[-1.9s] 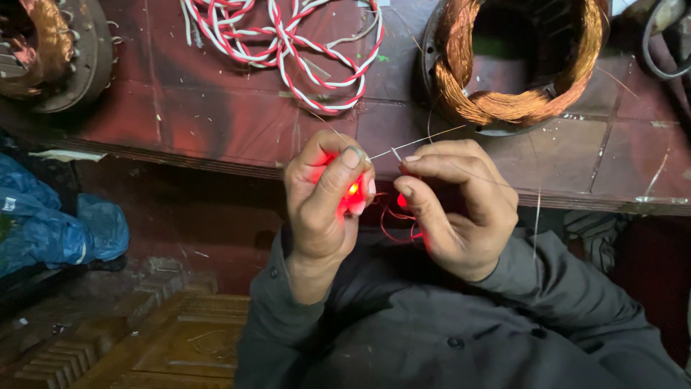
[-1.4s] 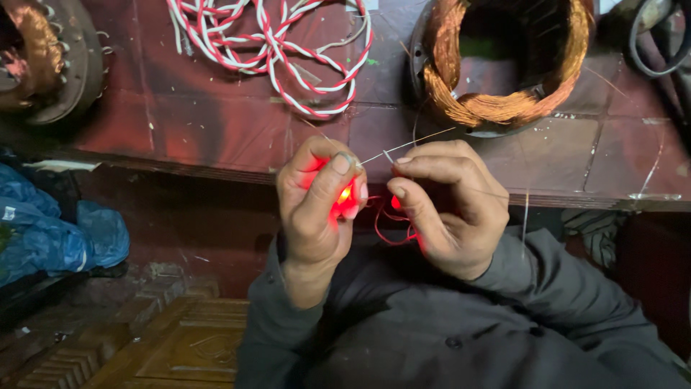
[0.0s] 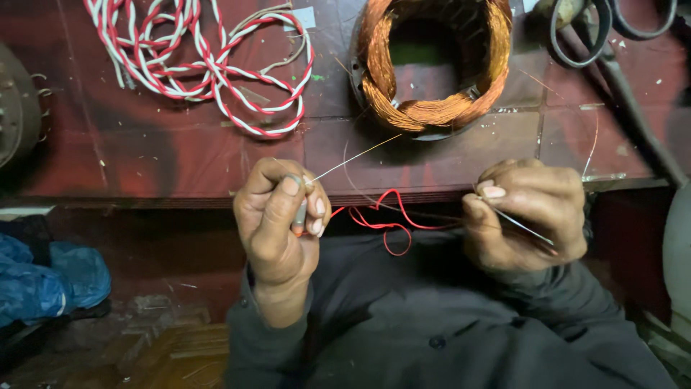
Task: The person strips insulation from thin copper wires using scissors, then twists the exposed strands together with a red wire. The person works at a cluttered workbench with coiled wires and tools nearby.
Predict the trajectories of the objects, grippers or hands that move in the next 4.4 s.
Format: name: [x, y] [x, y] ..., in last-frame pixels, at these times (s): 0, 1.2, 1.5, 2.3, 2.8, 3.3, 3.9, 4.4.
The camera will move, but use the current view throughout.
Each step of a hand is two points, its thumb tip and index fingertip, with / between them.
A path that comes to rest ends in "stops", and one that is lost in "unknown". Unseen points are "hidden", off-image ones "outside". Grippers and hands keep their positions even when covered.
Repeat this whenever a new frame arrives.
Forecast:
continuity tester with red lead and two probes: [383, 216] [388, 228] [387, 225] [376, 225] [372, 223] [374, 227] [375, 234] [365, 234]
left hand: [289, 183]/[301, 189] [344, 162]/[302, 154] [321, 172]/[303, 170] [270, 185]/[286, 182] [234, 159]/[255, 170] [224, 157]/[249, 170] [239, 162]/[254, 171] [239, 162]/[253, 172]
right hand: [465, 195]/[497, 190] [462, 191]/[486, 187] [460, 193]/[483, 189] [461, 189]/[482, 184] [471, 204]/[491, 198] [477, 230]/[491, 222] [474, 240]/[489, 231] [481, 243]/[494, 234]

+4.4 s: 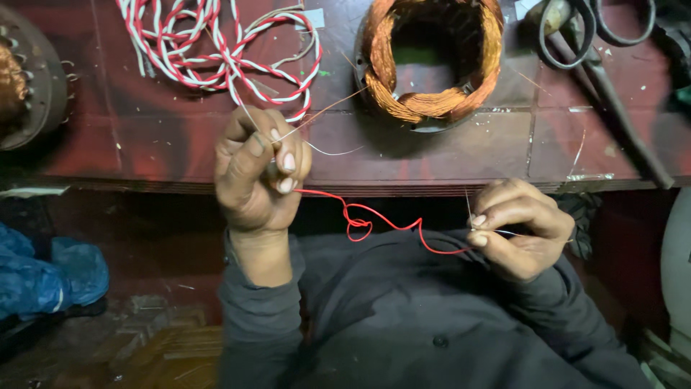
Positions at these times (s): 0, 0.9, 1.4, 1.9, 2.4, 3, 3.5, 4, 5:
motor stator with bright copper windings: [429, 56] [429, 56] [429, 56] [429, 56] [460, 66] stops
continuity tester with red lead and two probes: [367, 214] [365, 216] [361, 221] [324, 211] [386, 205] [428, 211] [432, 211] [434, 203] [435, 203]
left hand: [257, 139]/[269, 150] [264, 145]/[277, 158] [256, 149]/[267, 147] [215, 173]/[218, 172] [295, 164]/[289, 150] [361, 154]/[349, 132] [364, 146]/[354, 132] stops
right hand: [473, 229]/[485, 220] [473, 233]/[484, 225] [490, 285]/[505, 273] [383, 218]/[372, 184] [464, 153]/[455, 107] [476, 213]/[518, 184] [500, 191]/[502, 175] [463, 183]/[488, 178] [462, 181]/[486, 178]

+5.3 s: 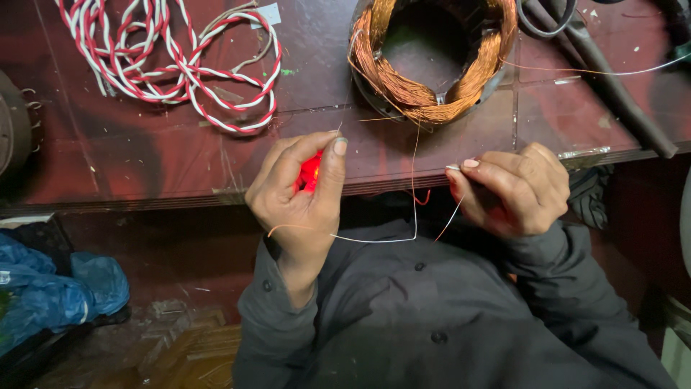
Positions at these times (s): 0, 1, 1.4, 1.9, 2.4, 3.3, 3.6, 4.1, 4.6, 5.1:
continuity tester with red lead and two probes: [421, 200] [423, 199] [463, 190] [458, 183] [452, 183] [445, 185] stops
left hand: [336, 141]/[328, 134] [336, 142]/[328, 135] [334, 143]/[328, 135] [335, 144]/[330, 136] [339, 141]/[334, 133] [320, 142]/[329, 131] [320, 143]/[325, 129] [328, 157]/[324, 124] [334, 156]/[328, 123] [335, 157]/[331, 126]
right hand: [452, 170]/[475, 167] [459, 174]/[480, 167] [625, 132]/[625, 129] [661, 78]/[633, 95] [662, 90]/[640, 105] [640, 94]/[632, 105] [639, 93]/[631, 107] [637, 96]/[627, 107] [635, 95]/[622, 107] [630, 96]/[622, 105]

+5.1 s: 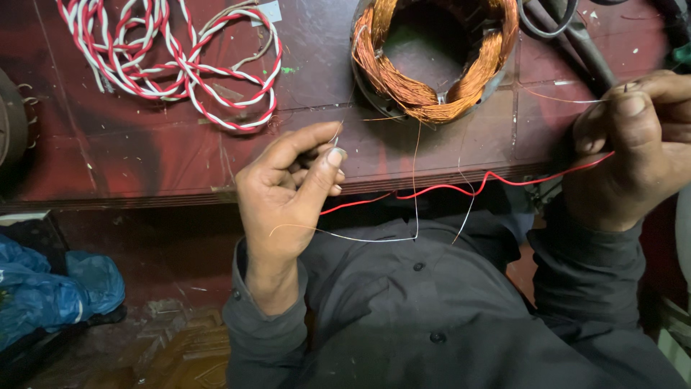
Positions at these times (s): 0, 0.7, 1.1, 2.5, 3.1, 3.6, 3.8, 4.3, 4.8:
continuity tester with red lead and two probes: [445, 187] [445, 187] [444, 186] [445, 187] [443, 187] [444, 187] [443, 187] [449, 192] [448, 213]
left hand: [337, 158]/[333, 126] [336, 154]/[332, 127] [335, 154]/[333, 128] [329, 148]/[332, 127] stops
right hand: [629, 98]/[622, 107] [629, 96]/[625, 111] [628, 102]/[625, 110] [628, 99]/[626, 109] [625, 99]/[623, 109] [624, 101]/[619, 111] [625, 101]/[618, 113] [641, 112]/[628, 121] [671, 167]/[648, 172]

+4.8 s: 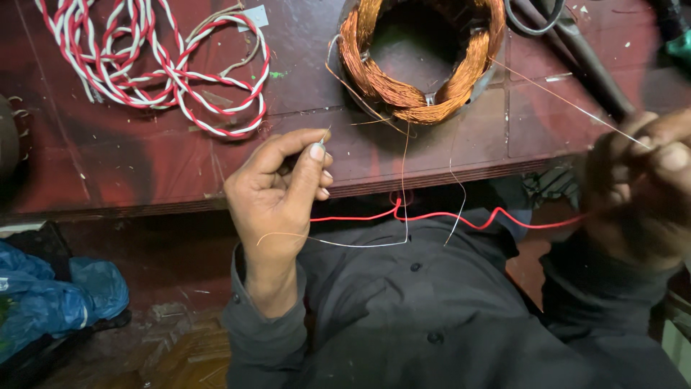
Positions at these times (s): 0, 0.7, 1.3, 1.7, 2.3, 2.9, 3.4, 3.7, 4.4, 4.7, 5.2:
continuity tester with red lead and two probes: [443, 214] [436, 230] [401, 210] [409, 205] [442, 181] [438, 182] [438, 180] stops
right hand: [669, 162]/[645, 168] [638, 248]/[651, 224] [472, 217]/[506, 212] [506, 193]/[531, 187] [629, 21]/[633, 22] [678, 18]/[631, 23] outside/[643, 13] outside/[657, 24] outside/[658, 50] outside/[657, 60] outside/[657, 47]

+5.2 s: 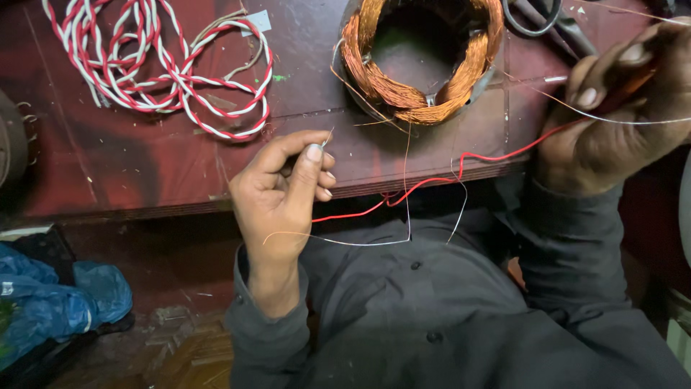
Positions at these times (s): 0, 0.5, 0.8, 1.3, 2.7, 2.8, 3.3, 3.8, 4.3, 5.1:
right hand: [687, 55]/[649, 52] [687, 60]/[640, 67] [684, 59]/[637, 69] [688, 60]/[642, 67] [686, 57]/[641, 69] [685, 58]/[640, 72] [683, 62]/[641, 70] [687, 60]/[642, 69] [686, 63]/[641, 69] [682, 64]/[637, 73]

